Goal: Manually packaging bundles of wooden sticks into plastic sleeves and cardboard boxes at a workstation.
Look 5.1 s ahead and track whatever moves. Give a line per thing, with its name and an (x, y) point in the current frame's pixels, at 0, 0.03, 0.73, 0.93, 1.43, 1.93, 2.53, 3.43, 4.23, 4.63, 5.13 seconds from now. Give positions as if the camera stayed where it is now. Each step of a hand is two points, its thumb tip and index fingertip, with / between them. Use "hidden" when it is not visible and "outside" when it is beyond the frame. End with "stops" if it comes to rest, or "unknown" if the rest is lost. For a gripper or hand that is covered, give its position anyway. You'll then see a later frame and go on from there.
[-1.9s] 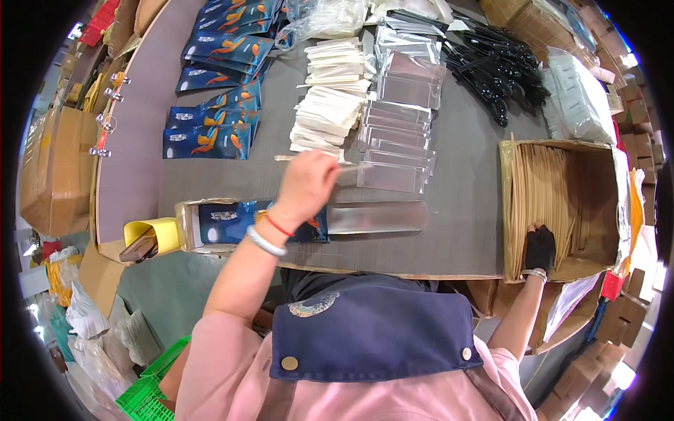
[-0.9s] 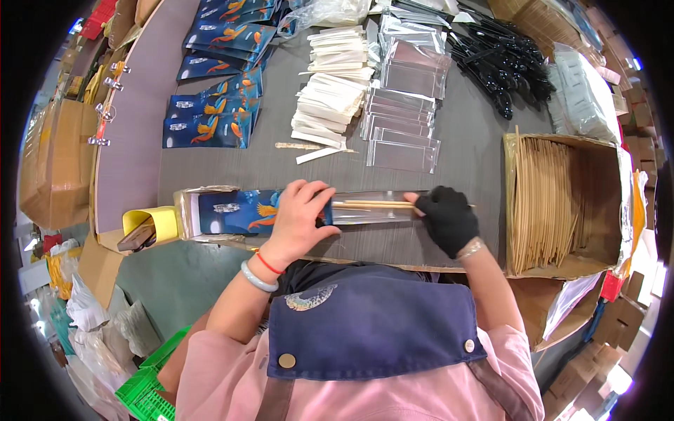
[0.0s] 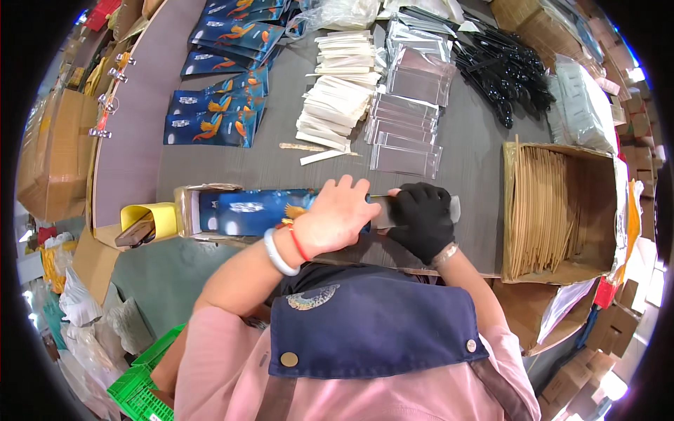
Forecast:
curved metal scoop: (402, 210) (399, 210) (405, 217) (386, 214) (385, 214) (385, 214) (385, 214) (417, 207) (376, 211) stops
blue printed pouch: (293, 212) (281, 208) (215, 117) (215, 117) (215, 117) (215, 117) (215, 117) hidden hidden hidden hidden
blue printed pouch: hidden hidden (266, 210) (267, 208) (267, 208) (267, 208) (284, 210) (213, 124) (210, 133) (208, 137) (209, 146)
clear plastic packet: (404, 159) (404, 159) (404, 159) (404, 159) (404, 159) (404, 178) (380, 214) hidden hidden hidden hidden
white paper-wrapped toothpick: (321, 157) (321, 157) (321, 157) (321, 157) (375, 158) (396, 175) hidden hidden hidden hidden hidden
left hand: (350, 226)/(371, 204) (345, 221)/(363, 201) (335, 209)/(301, 163) (333, 201)/(309, 160) (358, 162)/(358, 156) (383, 188)/(377, 175) (351, 235)/(358, 194) (287, 164)/(281, 136) (301, 141)/(277, 112) (258, 122)/(257, 103) (319, 146)/(319, 144)
right hand: (385, 229)/(397, 191) (389, 229)/(401, 191) (394, 235)/(404, 197) (353, 234)/(358, 194) (533, 228)/(539, 228) (546, 239)/(551, 234) (415, 215)/(413, 206) (410, 225)/(427, 193) (372, 218)/(379, 182) (430, 208)/(445, 184) (501, 214)/(515, 202)

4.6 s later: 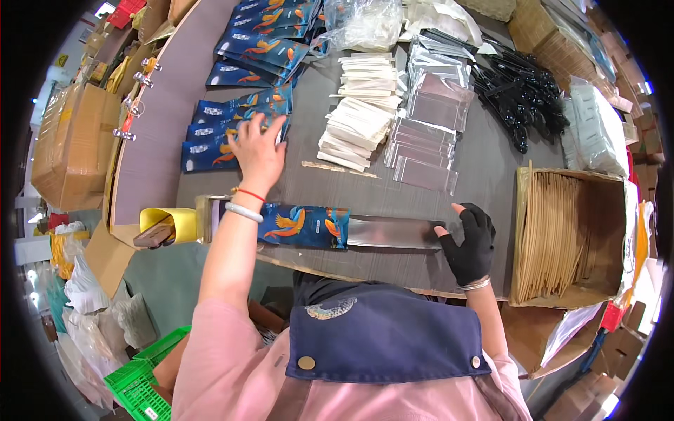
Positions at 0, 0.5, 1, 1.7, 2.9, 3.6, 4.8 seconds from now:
curved metal scoop: (392, 233) (394, 232) (394, 232) (394, 232) (413, 231) (420, 237) (395, 235)
blue printed pouch: (284, 225) (284, 225) (284, 225) (284, 225) (308, 228) (235, 143) (235, 143)
white paper-wrapped toothpick: hidden (345, 166) (408, 175) (405, 196) (405, 196) (405, 196) (418, 170)
left hand: (277, 140)/(277, 121) (337, 167)/(336, 165) (398, 175)/(398, 171) (410, 185)/(407, 173) (367, 243)/(387, 226) (350, 230)/(322, 183) (402, 173)/(405, 153)
right hand: (442, 230)/(456, 207) (510, 236)/(525, 224) (536, 257)/(539, 259) (529, 242)/(527, 239) (394, 253)/(406, 217) (413, 256)/(428, 223) (535, 257)/(539, 257)

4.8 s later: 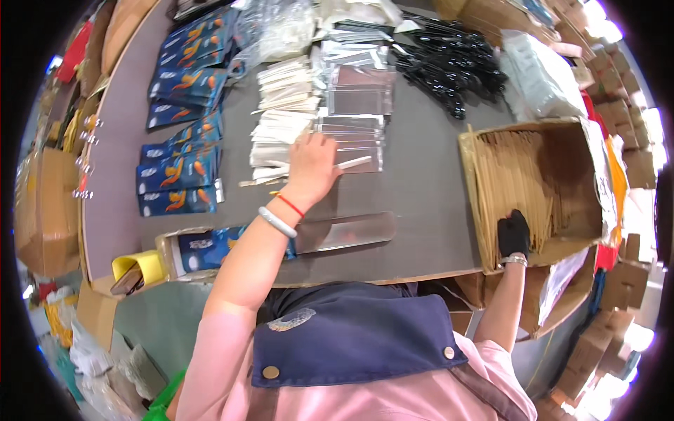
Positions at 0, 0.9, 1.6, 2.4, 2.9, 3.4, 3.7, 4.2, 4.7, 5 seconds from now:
curved metal scoop: (344, 232) (344, 232) (363, 219) (368, 225) (335, 234) (337, 233) (337, 233) (337, 233) (337, 233) (362, 221)
blue printed pouch: (236, 246) (236, 248) (260, 242) (176, 165) stops
blue printed pouch: hidden hidden hidden (235, 250) (234, 247) (235, 247) (235, 247) (235, 247) (249, 247) (256, 243)
clear plastic packet: (353, 159) (335, 235) hidden hidden hidden hidden hidden hidden hidden hidden
clear plastic packet: hidden hidden hidden hidden (348, 155) (348, 155) (348, 159) (338, 232) (341, 232) hidden
white paper-wrapped toothpick: hidden hidden hidden hidden hidden (318, 164) (341, 165) (329, 233) hidden hidden
left hand: (337, 170)/(335, 151) (301, 258)/(295, 222) (321, 249)/(337, 209) (297, 236)/(262, 201) (292, 220)/(267, 189) (306, 171)/(305, 168) (333, 165)/(332, 150) (317, 237)/(314, 224) (317, 258)/(314, 218) (322, 250)/(330, 212)
right hand: (502, 219)/(507, 218) (394, 231)/(388, 221) (351, 227)/(357, 209) (370, 244)/(378, 209) (321, 253)/(321, 215) (501, 217)/(506, 218) (501, 216)/(505, 219) (508, 212)/(507, 206) (374, 227)/(368, 219) (332, 244)/(337, 220)

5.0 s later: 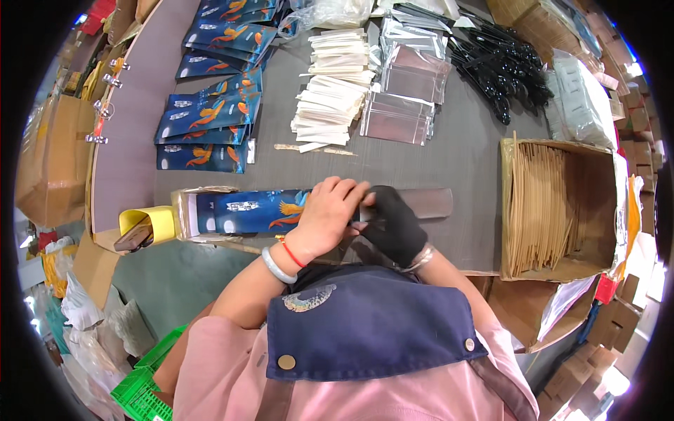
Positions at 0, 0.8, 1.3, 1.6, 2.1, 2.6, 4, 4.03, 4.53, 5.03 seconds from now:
curved metal scoop: (404, 205) (408, 212) (374, 211) (376, 211) (376, 211) (376, 211) (424, 190) (424, 190) (402, 217) (375, 212)
blue printed pouch: (284, 210) (206, 94) stops
blue printed pouch: hidden (261, 212) (261, 212) (261, 212) (261, 212) (261, 212) (242, 153) (233, 135) (225, 132) (225, 132)
white paper-wrapped toothpick: hidden hidden hidden (331, 146) (380, 138) hidden hidden hidden hidden hidden
left hand: (352, 228)/(369, 190) (331, 211)/(296, 166) (325, 157)/(319, 139) (324, 149)/(324, 148) (373, 143)/(379, 133) (386, 154)/(387, 141) (291, 167)/(301, 158) (273, 152)/(284, 139) (330, 211)/(293, 167) (325, 166)/(324, 157)
right hand: (365, 224)/(375, 200) (398, 230)/(412, 195) (400, 206)/(412, 177) (522, 220)/(530, 217) (523, 230)/(525, 233) (536, 224)/(535, 222) (418, 214)/(434, 185) (420, 214)/(436, 185) (391, 235)/(402, 199) (451, 200)/(463, 185)

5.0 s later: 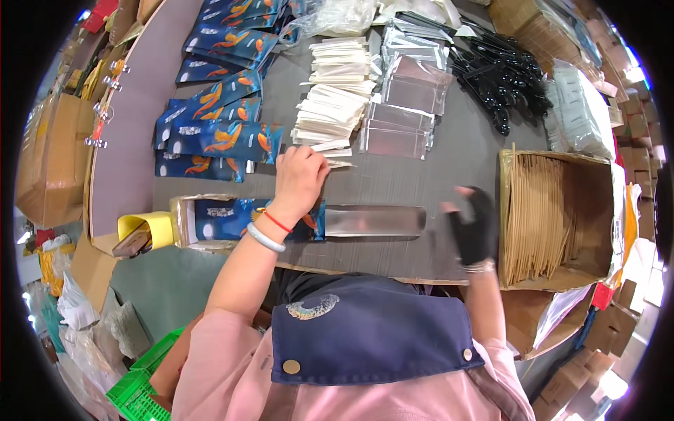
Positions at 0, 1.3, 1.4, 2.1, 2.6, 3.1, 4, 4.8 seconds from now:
curved metal scoop: (374, 221) (391, 217) (390, 215) (408, 212) (410, 222) (374, 221) stops
blue printed pouch: (260, 220) (274, 218) (272, 219) (276, 208) (207, 171) stops
clear plastic packet: (394, 143) (359, 221) (364, 220) hidden hidden hidden hidden hidden
clear plastic packet: hidden hidden hidden hidden hidden hidden (395, 136) (374, 220)
white paper-wrapped toothpick: hidden hidden hidden hidden hidden hidden (373, 145) (368, 218)
left hand: (325, 174)/(324, 165) (348, 241)/(354, 202) (345, 240)/(351, 201) (347, 212)/(351, 211) (331, 221)/(300, 177) (328, 195)/(314, 162) (363, 147)/(363, 141) (356, 226)/(359, 202)
right hand: (450, 210)/(463, 195) (389, 224)/(386, 214) (398, 221)/(397, 211) (395, 233)/(406, 195) (400, 241)/(415, 206) (357, 233)/(367, 197) (519, 240)/(526, 240) (446, 224)/(442, 209)

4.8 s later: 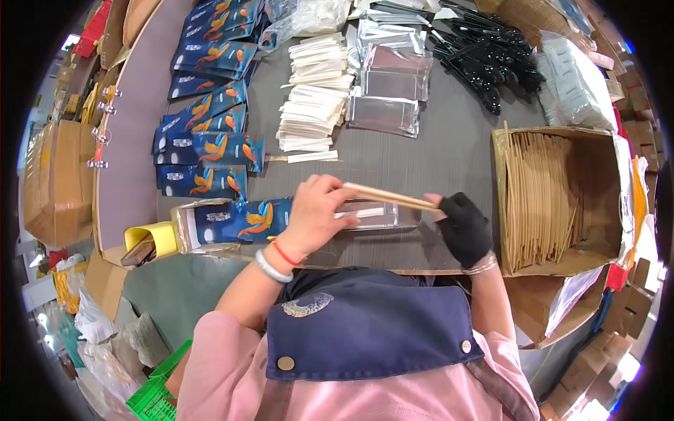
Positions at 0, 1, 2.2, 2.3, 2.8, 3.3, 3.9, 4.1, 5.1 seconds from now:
curved metal scoop: (369, 217) (397, 206) (369, 217) (367, 213) (370, 213) (370, 213) (370, 213) (370, 213) (404, 191)
blue printed pouch: (257, 220) (282, 218) (194, 137) stops
blue printed pouch: hidden hidden (256, 221) (256, 221) (255, 220) (255, 220) (255, 220) (257, 220) (228, 169)
pair of wooden chopsticks: hidden hidden hidden hidden hidden hidden (424, 176) (375, 206) hidden
clear plastic packet: hidden hidden (386, 118) (386, 118) (386, 118) (386, 157) (369, 209) (363, 212) hidden
white paper-wrapped toothpick: (313, 157) (313, 157) (313, 157) (313, 157) (359, 121) (381, 146) (364, 208) (353, 211) hidden
left hand: (349, 223)/(349, 199) (344, 231)/(361, 194) (321, 211)/(296, 172) (317, 190)/(304, 162) (359, 138)/(360, 134) (374, 168)/(376, 158) (359, 217)/(358, 198) (331, 228)/(329, 194) (284, 186)/(295, 177)
right hand: (440, 213)/(435, 199) (353, 231)/(360, 202) (343, 236)/(348, 202) (352, 227)/(359, 196) (520, 223)/(527, 221) (522, 227)/(527, 225) (475, 209)/(473, 196) (429, 216)/(422, 204) (401, 220)/(414, 184)

